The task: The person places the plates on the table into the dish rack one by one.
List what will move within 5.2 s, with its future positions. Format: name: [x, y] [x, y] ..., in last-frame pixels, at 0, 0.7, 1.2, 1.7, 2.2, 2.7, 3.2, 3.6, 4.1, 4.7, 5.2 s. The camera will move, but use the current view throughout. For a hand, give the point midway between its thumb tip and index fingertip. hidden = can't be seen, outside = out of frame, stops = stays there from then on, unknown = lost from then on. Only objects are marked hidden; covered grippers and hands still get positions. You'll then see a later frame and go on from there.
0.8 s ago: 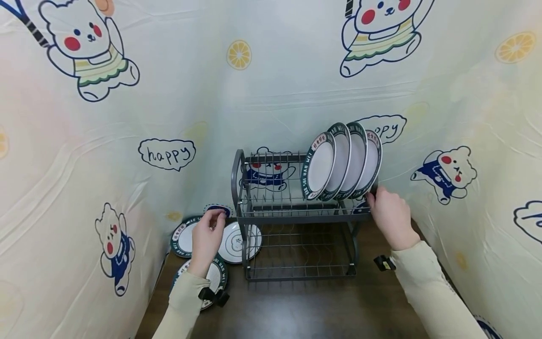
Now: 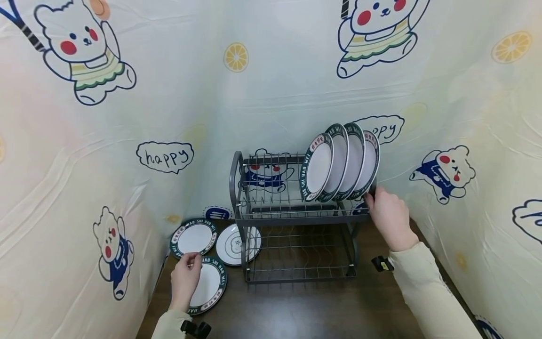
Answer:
left hand: [189, 255] [175, 279] [169, 291] [164, 302] [164, 307] [169, 307] [168, 303] [167, 299] [167, 295] [166, 290] [165, 284]

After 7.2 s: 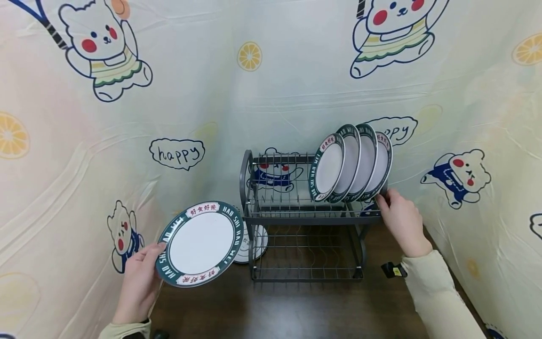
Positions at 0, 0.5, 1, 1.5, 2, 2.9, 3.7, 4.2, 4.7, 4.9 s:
green-rimmed plate with lettering: [201, 243] [208, 237] [209, 235] [217, 233] [229, 231] [276, 235] [303, 241] [306, 239] [313, 234] [316, 231]
left hand: [159, 246] [165, 237] [166, 232] [173, 229] [184, 226] [232, 226] [258, 228] [260, 225] [233, 196] [230, 188]
right hand: [376, 200] [375, 201] [375, 201] [377, 203] [386, 205] [336, 228] [333, 237] [337, 233] [345, 227] [348, 224]

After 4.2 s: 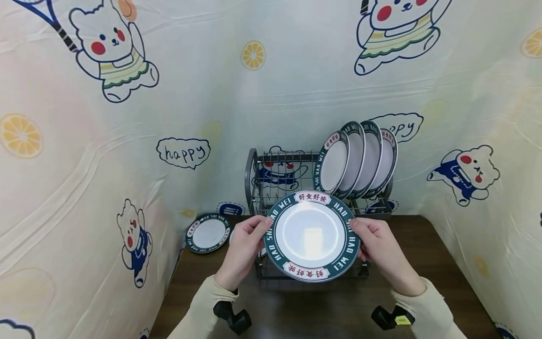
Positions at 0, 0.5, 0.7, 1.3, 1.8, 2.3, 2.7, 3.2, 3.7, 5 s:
green-rimmed plate with lettering: [311, 235] [318, 230] [321, 228] [334, 192] [338, 166] [334, 155] [330, 153] [319, 157] [310, 164] [315, 164]
left hand: [265, 222] [239, 193] [236, 186] [243, 185] stops
right hand: [342, 229] [350, 224] [353, 220] [370, 187] [364, 164] [354, 155] [343, 152] [328, 157] [317, 164] [318, 161]

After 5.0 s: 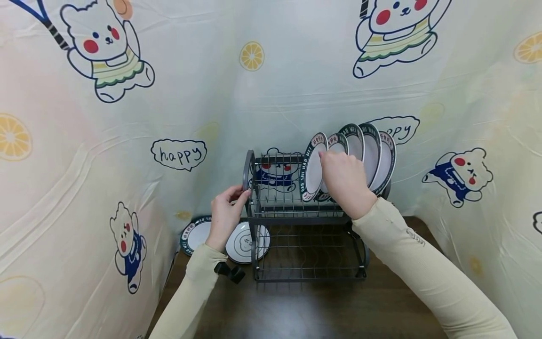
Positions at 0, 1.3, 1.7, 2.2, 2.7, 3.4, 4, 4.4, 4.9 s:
left hand: [241, 190] [241, 190] [241, 190] [241, 190] [241, 190] [241, 191] [241, 191] [238, 191] [221, 201]
right hand: [317, 164] [334, 161] [355, 176] [376, 185] [390, 193] [386, 200] [381, 202] stops

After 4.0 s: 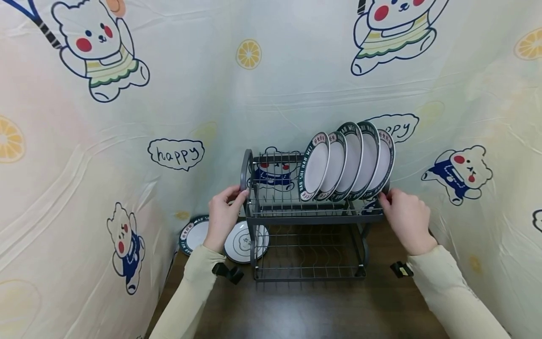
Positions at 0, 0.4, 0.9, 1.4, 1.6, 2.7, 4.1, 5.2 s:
left hand: [239, 190] [236, 190] [219, 201] [210, 217] [209, 224] [215, 252] [220, 256] [219, 260]

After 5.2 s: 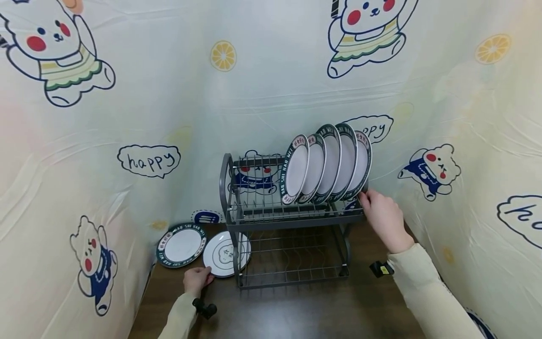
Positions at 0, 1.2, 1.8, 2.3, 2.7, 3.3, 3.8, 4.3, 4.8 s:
white plate with cloud design: [227, 253] [219, 261] [208, 265] [199, 263] [198, 260] [194, 254] [193, 252] [182, 246] [182, 243]
left hand: [201, 270] [190, 273] [175, 277] [163, 276] [157, 273] [153, 269] [148, 265] [135, 262] [132, 257]

